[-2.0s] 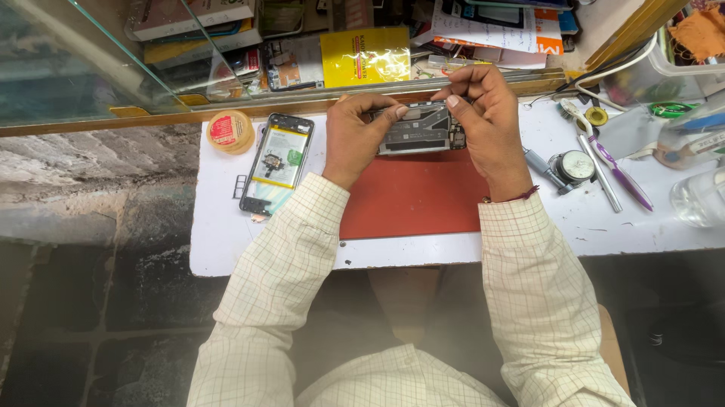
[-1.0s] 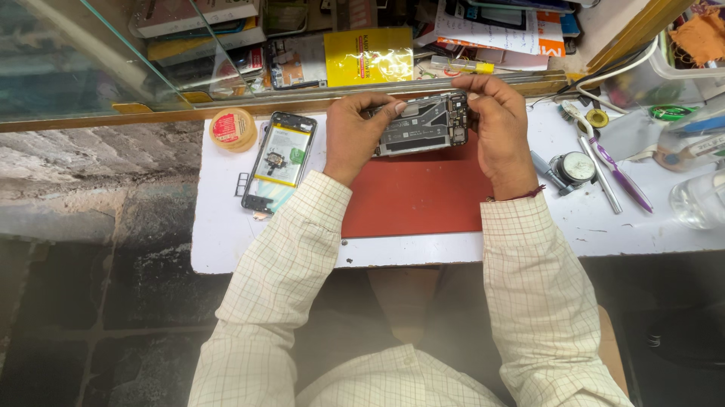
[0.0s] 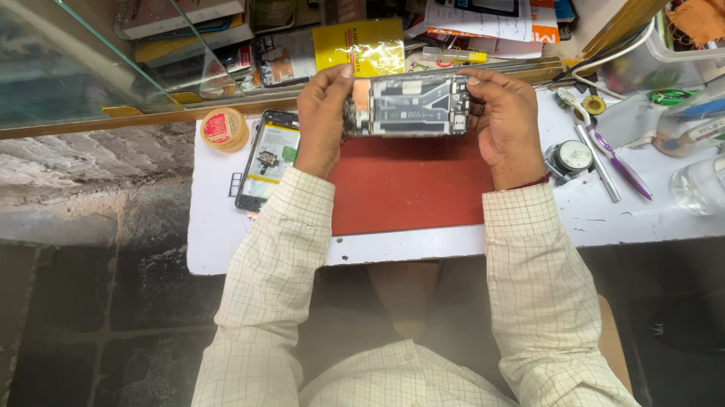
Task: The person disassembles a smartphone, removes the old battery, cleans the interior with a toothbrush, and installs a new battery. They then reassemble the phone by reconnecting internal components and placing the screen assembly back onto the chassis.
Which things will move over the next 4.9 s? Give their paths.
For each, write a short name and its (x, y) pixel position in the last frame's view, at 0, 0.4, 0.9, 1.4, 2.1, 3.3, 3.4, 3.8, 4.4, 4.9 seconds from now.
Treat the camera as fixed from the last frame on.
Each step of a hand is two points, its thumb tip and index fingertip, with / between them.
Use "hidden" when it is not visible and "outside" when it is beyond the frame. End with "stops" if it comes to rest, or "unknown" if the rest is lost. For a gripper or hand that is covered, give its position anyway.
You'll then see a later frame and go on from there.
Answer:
opened smartphone chassis: (402, 105) (406, 100) (405, 100) (404, 99) (402, 93) (390, 95) (394, 98) (399, 110) (402, 133) (403, 136)
left hand: (347, 72)/(354, 71) (345, 81)/(358, 66) (343, 77)/(354, 61) (342, 76)/(352, 61) (322, 70)/(325, 54) (332, 67)/(316, 46) (334, 69)/(318, 46) (345, 71)/(330, 50) (369, 79)/(366, 59) (380, 87)/(382, 69)
right hand: (473, 82)/(462, 75) (481, 78)/(472, 69) (484, 76)/(471, 71) (483, 77)/(470, 72) (481, 80)/(469, 74) (466, 110)/(444, 94) (465, 108)/(440, 94) (454, 98)/(432, 99) (426, 110)/(421, 105) (428, 111)/(422, 111)

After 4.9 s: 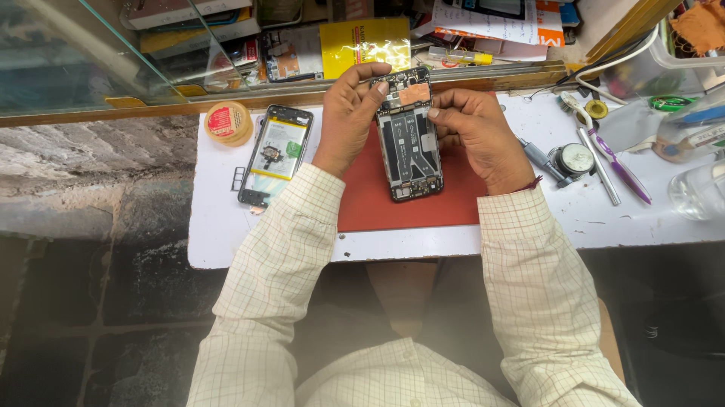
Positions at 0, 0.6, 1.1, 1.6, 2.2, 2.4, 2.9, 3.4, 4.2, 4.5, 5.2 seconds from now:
opened smartphone chassis: (408, 135) (404, 140) (414, 155) (413, 159) (413, 158) (416, 149) (418, 144) (411, 191) (403, 193) stops
left hand: (386, 85)/(388, 68) (381, 83)/(381, 79) (398, 92)/(404, 91) (401, 97)/(402, 104) (384, 92)/(396, 101) (379, 92)/(389, 99) (356, 124)/(367, 119) (306, 215)/(310, 208) (241, 197)/(229, 187) (222, 190)/(217, 177) (281, 208)/(227, 183)
right hand: (433, 110)/(427, 110) (426, 115)/(422, 112) (440, 90)/(434, 88) (435, 97)/(432, 92) (435, 95)/(430, 89) (440, 88)/(436, 85) (422, 196)/(436, 118) (429, 223)/(424, 165) (423, 218)/(422, 163) stops

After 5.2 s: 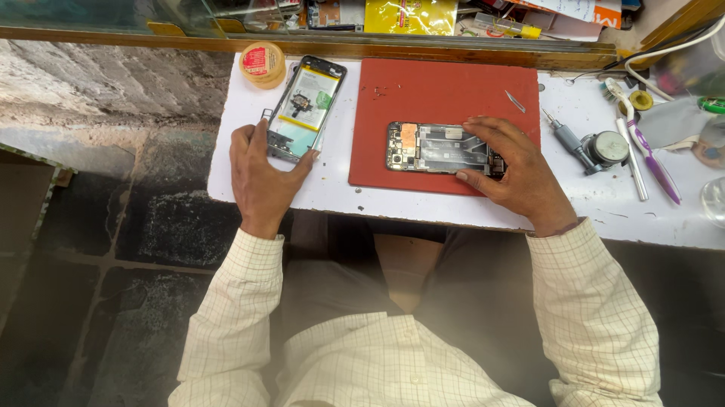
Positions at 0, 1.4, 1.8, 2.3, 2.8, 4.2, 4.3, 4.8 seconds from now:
opened smartphone chassis: (445, 149) (445, 149) (445, 149) (445, 149) (445, 149) (490, 94) (487, 94) (483, 93)
small black phone component: (300, 102) (300, 102) (300, 102) (359, 108) (431, 115) (543, 118) (549, 119) (541, 123)
left hand: (314, 156)/(263, 123) (314, 154)/(277, 143) (309, 156)/(275, 144) (303, 155)/(277, 142) (325, 153)/(288, 132) (509, 89)/(499, 63) (508, 80)/(504, 56) (504, 71)/(501, 19)
right hand: (458, 179)/(465, 128) (358, 164)/(357, 138) (309, 147)/(316, 126) (291, 122)/(299, 112) (430, 123)/(429, 110) (550, 118)/(561, 102) (554, 118)/(570, 94) (545, 119)/(564, 104)

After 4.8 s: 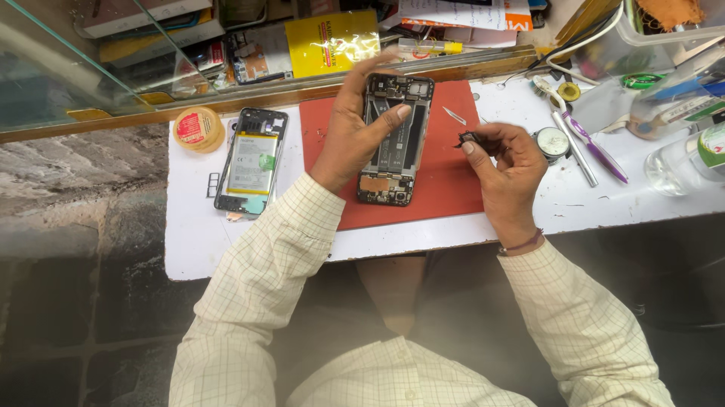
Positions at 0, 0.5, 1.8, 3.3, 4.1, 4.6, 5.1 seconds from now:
small black phone component: (473, 139) (415, 119) (406, 105) (404, 100) (413, 103) (439, 81) (399, 85)
purple and white toothbrush: (578, 130) (578, 130) (543, 128) (616, 132) (599, 143) stops
left hand: (411, 113)/(396, 66) (409, 125)/(410, 116) (398, 112)/(402, 100) (394, 110)/(397, 96) (399, 115)/(404, 96) (382, 102)/(369, 47) (381, 98)/(378, 61)
right hand: (467, 144)/(480, 127) (426, 141)/(425, 119) (542, 168)/(547, 141) (634, 171)/(629, 150) (403, 111)/(411, 90) (443, 90)/(453, 68) (403, 96)/(402, 71)

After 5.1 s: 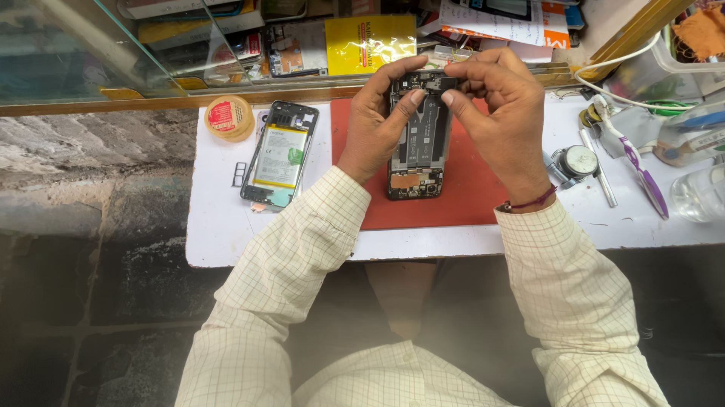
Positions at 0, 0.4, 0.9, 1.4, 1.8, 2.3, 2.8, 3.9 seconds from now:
left hand: (422, 96)/(423, 61) (425, 98)/(422, 65) (424, 98)/(420, 68) (423, 97)/(420, 72) (424, 96)/(422, 75) (427, 103)/(421, 72) (430, 104)/(423, 76) (434, 110)/(423, 92)
right hand: (445, 95)/(448, 71) (441, 101)/(444, 73) (440, 99)/(448, 83) (439, 98)/(448, 82) (439, 100)/(454, 86) (445, 101)/(461, 82) stops

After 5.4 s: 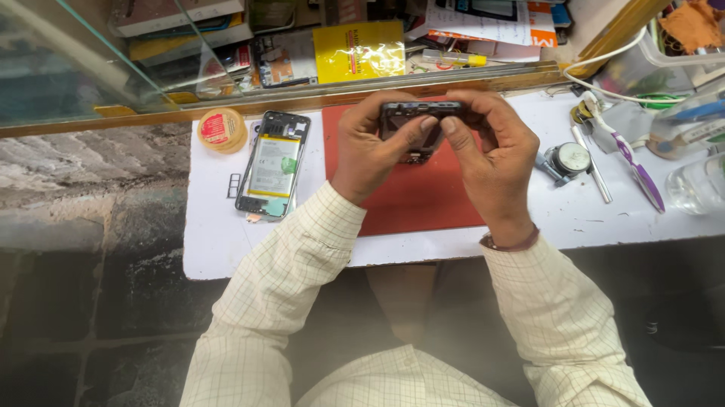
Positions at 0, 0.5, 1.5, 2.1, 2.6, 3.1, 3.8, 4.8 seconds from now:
opened smartphone chassis: (419, 129) (402, 120) (405, 128) (405, 130) (405, 127) (407, 129) (395, 120) (396, 146)
purple and white toothbrush: (625, 151) (620, 148) (456, 158) (451, 155) (479, 138) (455, 155) (657, 153) (635, 171)
left hand: (426, 122)/(417, 106) (413, 108)/(408, 94) (414, 115)/(411, 93) (413, 115)/(410, 94) (415, 116)/(412, 95) (410, 115)/(410, 90) (396, 94)/(398, 89) (384, 89)/(387, 79)
right hand: (448, 125)/(455, 102) (623, 167)/(632, 156) (482, 208)/(467, 148) (481, 200)/(464, 145) (504, 185)/(477, 132) (488, 194)/(462, 142) (660, 183)/(664, 167) (459, 229)/(450, 225)

